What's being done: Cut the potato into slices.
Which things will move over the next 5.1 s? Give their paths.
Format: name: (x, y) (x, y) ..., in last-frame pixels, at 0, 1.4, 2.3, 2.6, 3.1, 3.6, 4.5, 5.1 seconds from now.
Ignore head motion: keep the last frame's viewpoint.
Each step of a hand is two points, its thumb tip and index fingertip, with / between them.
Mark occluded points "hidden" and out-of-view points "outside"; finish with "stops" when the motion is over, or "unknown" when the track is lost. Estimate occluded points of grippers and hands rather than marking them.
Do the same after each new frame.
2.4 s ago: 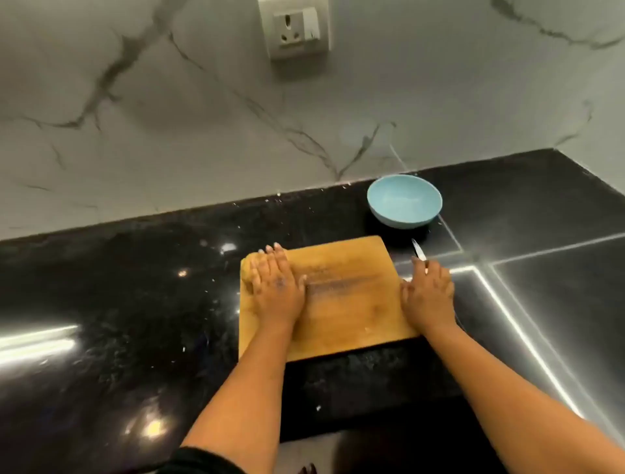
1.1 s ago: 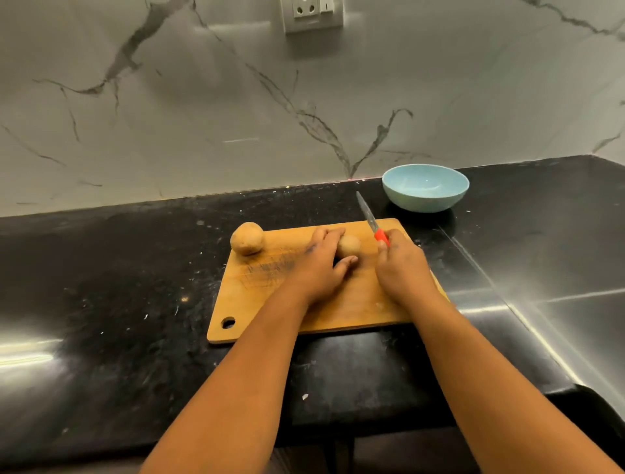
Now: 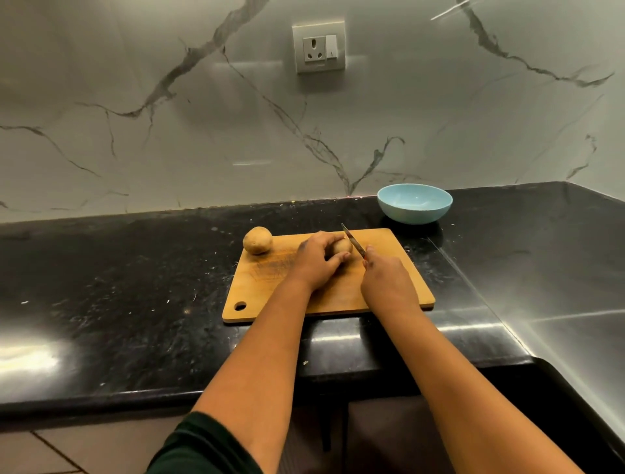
knife with red handle: (359, 248) (362, 255) (363, 247) (356, 250) (355, 246) (344, 242) (359, 252) (358, 253)
right hand: (373, 257)/(369, 237) (371, 266)/(370, 274) (370, 258)/(367, 261) (364, 260)/(361, 266) (358, 261)/(356, 265) (352, 272)/(352, 263) (361, 263)/(365, 271) (354, 275)/(352, 262)

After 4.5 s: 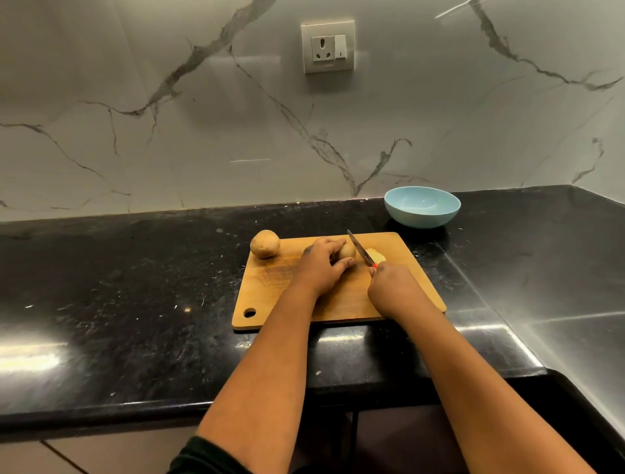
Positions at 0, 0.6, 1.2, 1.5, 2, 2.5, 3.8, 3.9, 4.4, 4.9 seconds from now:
knife with red handle: (368, 258) (368, 259) (368, 260) (362, 255) (369, 259) (376, 264) hidden hidden (368, 261) (353, 253)
right hand: (370, 270)/(375, 277) (364, 282)/(361, 268) (379, 271)/(379, 273) (371, 276)/(369, 275) (363, 282)/(359, 272) (391, 279)/(391, 283) (359, 288)/(352, 269) (363, 290)/(354, 266) (375, 277)/(379, 280) (361, 275)/(359, 274)

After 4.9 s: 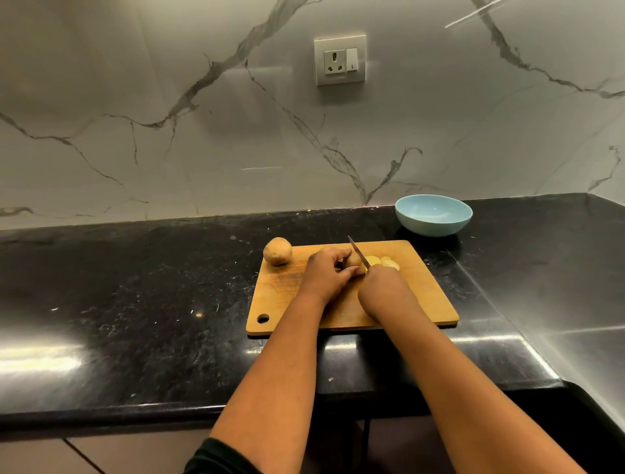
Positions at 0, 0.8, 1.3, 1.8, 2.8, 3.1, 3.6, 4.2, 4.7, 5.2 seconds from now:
knife with red handle: (364, 261) (385, 286) (371, 270) (362, 263) (371, 271) (365, 265) (366, 268) (367, 271) (355, 260) (364, 278)
right hand: (373, 282)/(370, 281) (402, 298)/(401, 301) (378, 287)/(379, 289) (373, 291)/(372, 288) (374, 287)/(376, 293) (374, 287)/(372, 285) (370, 303)/(370, 288) (373, 287)/(375, 292) (367, 287)/(364, 283) (378, 305)/(378, 292)

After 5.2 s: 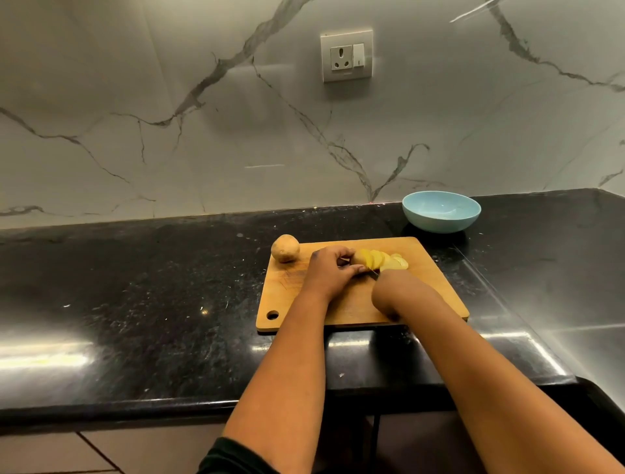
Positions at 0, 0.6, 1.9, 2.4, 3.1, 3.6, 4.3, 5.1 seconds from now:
knife with red handle: (373, 275) (388, 258) (372, 266) (363, 261) (380, 266) (359, 254) (385, 266) (358, 258)
left hand: (363, 267)/(353, 249) (358, 252)/(350, 244) (356, 251)/(351, 243) (352, 251)/(350, 246) (347, 251)/(347, 244) (351, 251)/(350, 245) (348, 251)/(347, 243) (353, 253)/(350, 247)
right hand: (388, 301)/(387, 288) (395, 265)/(397, 282) (388, 275)/(380, 258) (378, 274)/(368, 264) (397, 281)/(386, 267) (370, 268)/(365, 254) (400, 281)/(394, 267) (369, 271)/(364, 269)

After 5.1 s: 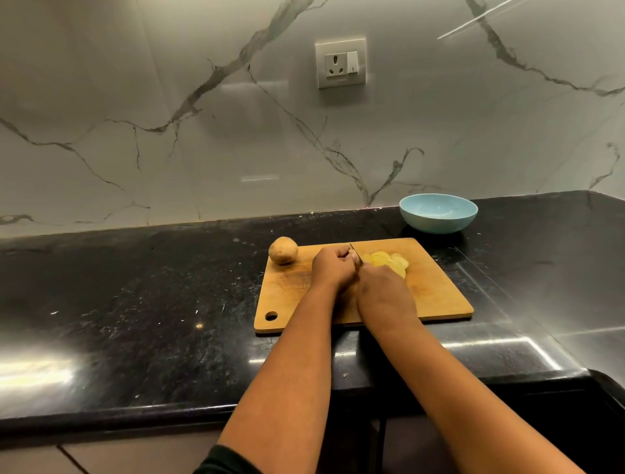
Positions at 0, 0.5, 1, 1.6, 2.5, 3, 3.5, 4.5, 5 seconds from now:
knife with red handle: (357, 256) (380, 273) (361, 260) (358, 257) (356, 256) (372, 269) (391, 284) (409, 233) (408, 231)
potato: (353, 259) (352, 261) (357, 261) (354, 257) (358, 257) (367, 258) (358, 260) (417, 263) (421, 259)
left hand: (352, 254)/(349, 247) (349, 253)/(347, 246) (350, 251)/(353, 249) (350, 252)/(357, 261) (352, 252)/(358, 264) (361, 254)/(348, 253) (344, 265)/(340, 252) (401, 284)/(372, 262) (404, 277)/(373, 246)
right hand: (370, 268)/(364, 268) (398, 284)/(387, 274) (376, 274)/(369, 248) (371, 271)/(367, 248) (368, 269)/(360, 273) (360, 282)/(358, 276) (402, 287)/(394, 278) (418, 249)/(422, 259) (415, 245)/(418, 252)

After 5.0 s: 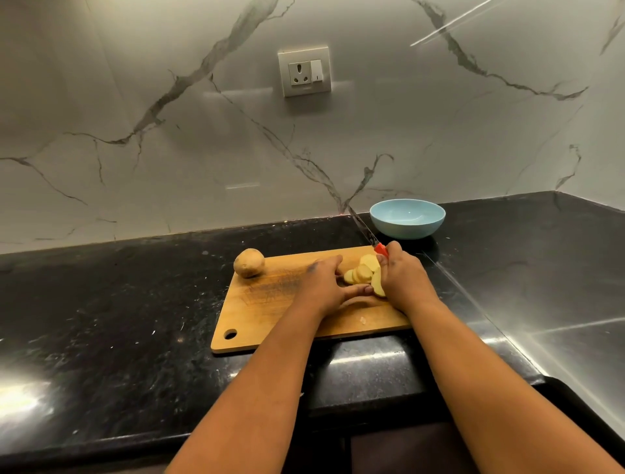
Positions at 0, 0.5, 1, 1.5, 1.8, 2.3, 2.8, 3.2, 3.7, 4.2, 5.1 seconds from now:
knife with red handle: (373, 239) (312, 251) (381, 262) (315, 273) (332, 269) (342, 276) (347, 285) (340, 282) (335, 295) (344, 285) (349, 280)
potato: (366, 274) (379, 317) stops
potato: (249, 263) (249, 263) (249, 263) (249, 263) (258, 269) (319, 283) (321, 279) (321, 279) (322, 282) (318, 281) (316, 284)
wooden cutting board: (323, 295) (323, 295) (322, 299) (331, 311) stops
left hand: (369, 286)/(340, 255) (284, 271)/(280, 273) (279, 299)/(232, 295) (284, 278)/(235, 252) (275, 277)/(251, 256) (330, 294)/(315, 264) (325, 290)/(319, 261) stops
right hand: (381, 253)/(384, 260) (326, 268)/(323, 269) (394, 283)/(398, 282) (332, 285)/(332, 285) (339, 282)/(339, 279) (356, 284)/(356, 291) (358, 307)/(362, 302) (353, 304)/(352, 298) (352, 323)/(349, 305) (358, 306)/(359, 304) (371, 306)/(370, 294)

